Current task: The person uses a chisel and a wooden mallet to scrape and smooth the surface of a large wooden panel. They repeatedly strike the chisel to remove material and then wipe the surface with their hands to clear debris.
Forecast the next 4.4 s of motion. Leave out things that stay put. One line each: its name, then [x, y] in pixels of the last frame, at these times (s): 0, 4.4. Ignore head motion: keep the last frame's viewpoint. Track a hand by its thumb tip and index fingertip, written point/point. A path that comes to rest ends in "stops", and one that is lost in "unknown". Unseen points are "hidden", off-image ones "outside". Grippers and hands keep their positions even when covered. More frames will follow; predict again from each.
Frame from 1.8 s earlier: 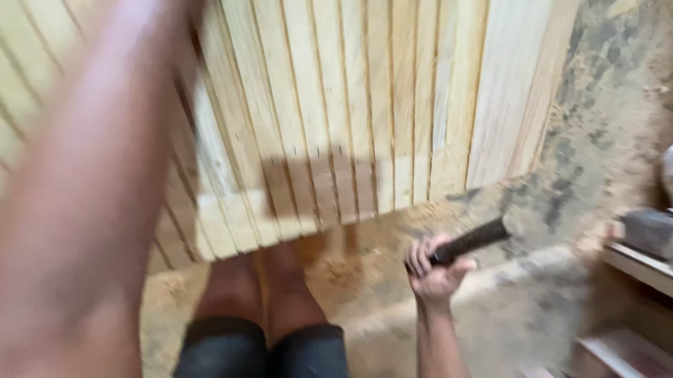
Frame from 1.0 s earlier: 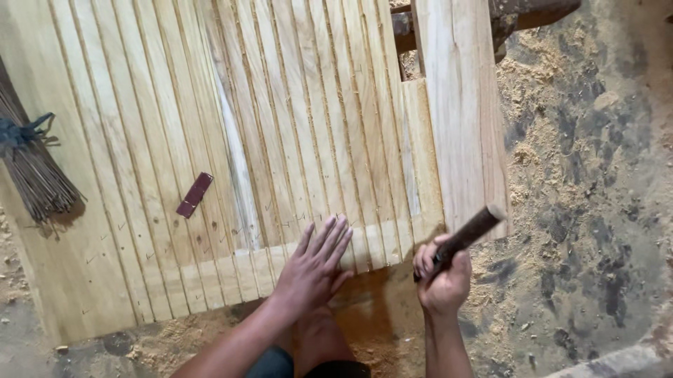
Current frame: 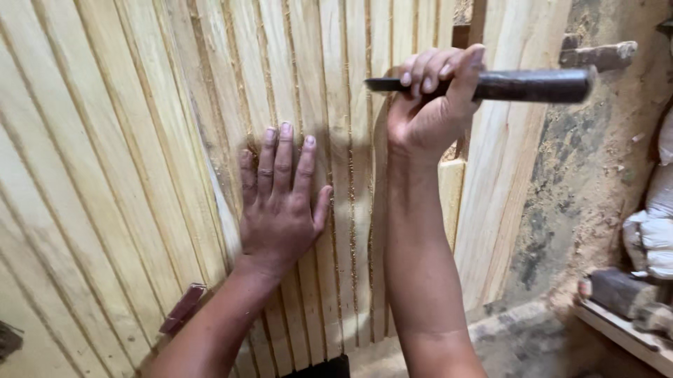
chisel with dark wooden handle: [478, 85] [382, 136]
left hand: [330, 185]/[309, 137] [312, 177]/[295, 145]
right hand: [484, 53]/[452, 81] [433, 95]/[398, 121]

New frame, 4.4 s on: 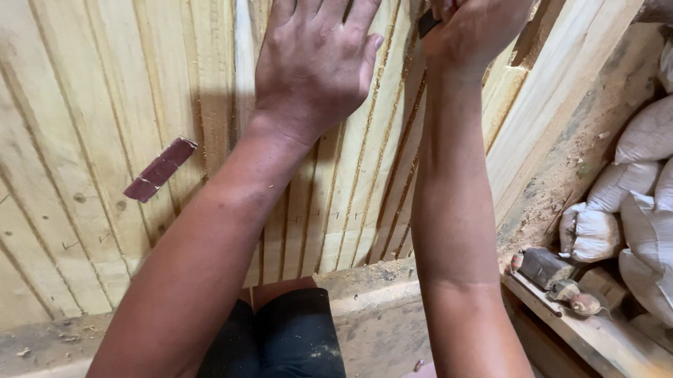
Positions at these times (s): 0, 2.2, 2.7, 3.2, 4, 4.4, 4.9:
chisel with dark wooden handle: [463, 8] [477, 110] [481, 124] [345, 4] [208, 63] stops
folded maroon sandpaper strip: [161, 169] [161, 169] [161, 169] [139, 161] [385, 224] [422, 216] [418, 217]
left hand: [373, 37]/outside [378, 32]/[362, 16] [333, 67]/[358, 3] [157, 128]/[122, 86] [349, 193]/[365, 166] [344, 288]/[350, 253] [411, 311]/[410, 289]
right hand: outside [505, 133]/[448, 108] [495, 139]/[434, 126] [299, 17]/outside [375, 228]/[378, 216] [413, 219]/[419, 215] [403, 214]/[412, 213]

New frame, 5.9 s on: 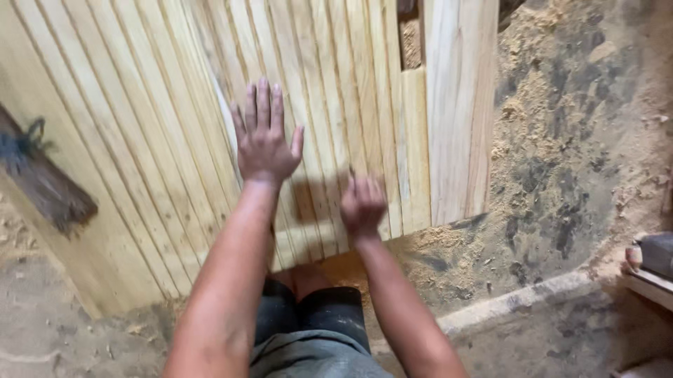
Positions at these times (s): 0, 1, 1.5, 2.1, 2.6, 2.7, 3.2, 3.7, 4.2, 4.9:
folded maroon sandpaper strip: [352, 180] [343, 60] [348, 67] [346, 18] outside outside outside hidden hidden hidden
left hand: [301, 125]/[274, 84] [303, 126]/[278, 85] [351, 65]/[337, 66] [338, 33]/[336, 41] outside [340, 10]/[338, 9] outside outside outside outside
right hand: [352, 163]/[352, 166] [350, 63]/[371, 55] [400, 67]/[428, 34] [405, 68]/[432, 39] [408, 65]/[435, 37] [409, 63]/[435, 35] [409, 59]/[433, 34] [412, 57]/[434, 34] [414, 51]/[432, 34] [412, 57]/[429, 43]

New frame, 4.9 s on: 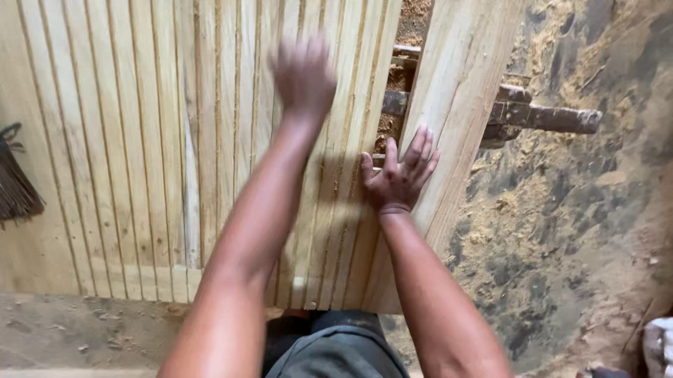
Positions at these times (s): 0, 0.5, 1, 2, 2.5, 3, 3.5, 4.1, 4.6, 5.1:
folded maroon sandpaper strip: hidden hidden [314, 121] [315, 70] [307, 207] [311, 180] [314, 151] [308, 163] [309, 197] [310, 184]
left hand: [311, 58]/[320, 61] [313, 101]/[311, 105] [313, 122]/[310, 122] [315, 84]/[312, 89] [308, 203]/[302, 209] [309, 185]/[304, 194] [309, 167]/[306, 170] [310, 175]/[308, 173] [312, 187]/[309, 192] [312, 178]/[309, 185]
right hand: [368, 156]/[391, 145] [369, 153]/[393, 146] [371, 154]/[395, 149] [370, 159]/[391, 152] [370, 158]/[391, 154] [372, 160]/[392, 158] stops

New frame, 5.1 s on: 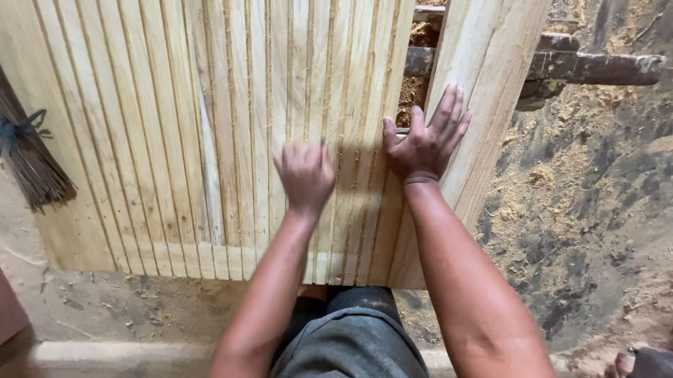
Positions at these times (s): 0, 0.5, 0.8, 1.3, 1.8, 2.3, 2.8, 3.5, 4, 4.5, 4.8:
folded maroon sandpaper strip: [323, 146] [326, 109] [323, 150] [322, 155] [321, 150] [316, 99] [316, 99] [311, 119] [308, 116] [310, 120] [307, 154]
left hand: [323, 140]/[321, 147] [325, 113]/[323, 118] [324, 138]/[323, 147] [322, 151]/[321, 155] [322, 140]/[320, 147] [305, 102]/[275, 103] [196, 89]/[147, 57] [182, 77]/[124, 44] [177, 73]/[120, 38] [179, 74]/[127, 41] [179, 74]/[127, 39]
right hand: [391, 115]/[414, 116] [391, 116]/[414, 116] [392, 115]/[415, 115] [392, 119]/[413, 120] [389, 117]/[412, 118] [388, 117]/[413, 113] [345, 116]/[366, 102] [304, 126]/[306, 119] [302, 118]/[301, 117] [299, 123]/[301, 114] [302, 152]/[303, 146]

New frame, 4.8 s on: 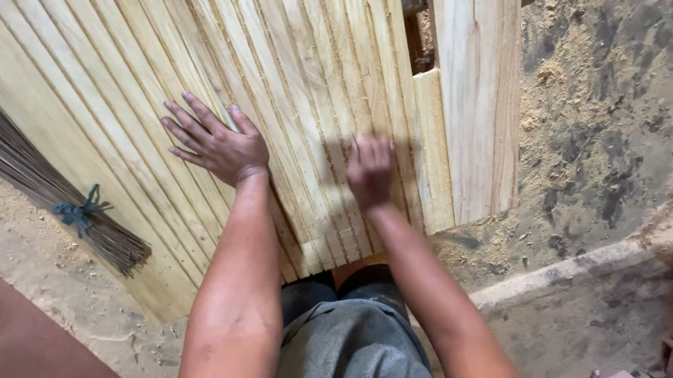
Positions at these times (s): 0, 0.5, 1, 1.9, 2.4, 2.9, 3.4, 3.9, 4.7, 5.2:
folded maroon sandpaper strip: [354, 144] [352, 133] [351, 119] [349, 97] [353, 137] [358, 150] [362, 149] [371, 183] [357, 192] [359, 179]
left hand: [232, 106]/[182, 91] [232, 105]/[181, 91] [224, 95]/[169, 81] [220, 74]/[161, 55] [215, 75]/[156, 53] [218, 72]/[160, 53] [222, 74]/[165, 54] [223, 89]/[167, 77] [225, 87]/[172, 71] [225, 82]/[167, 64]
right hand: [358, 138]/[357, 133] [357, 129]/[359, 125] [358, 125]/[357, 118] [352, 101]/[351, 105] [352, 133]/[355, 134] [356, 148]/[359, 156] [361, 141]/[362, 144] [378, 198]/[381, 197] [358, 189]/[361, 195] [356, 177]/[357, 181]

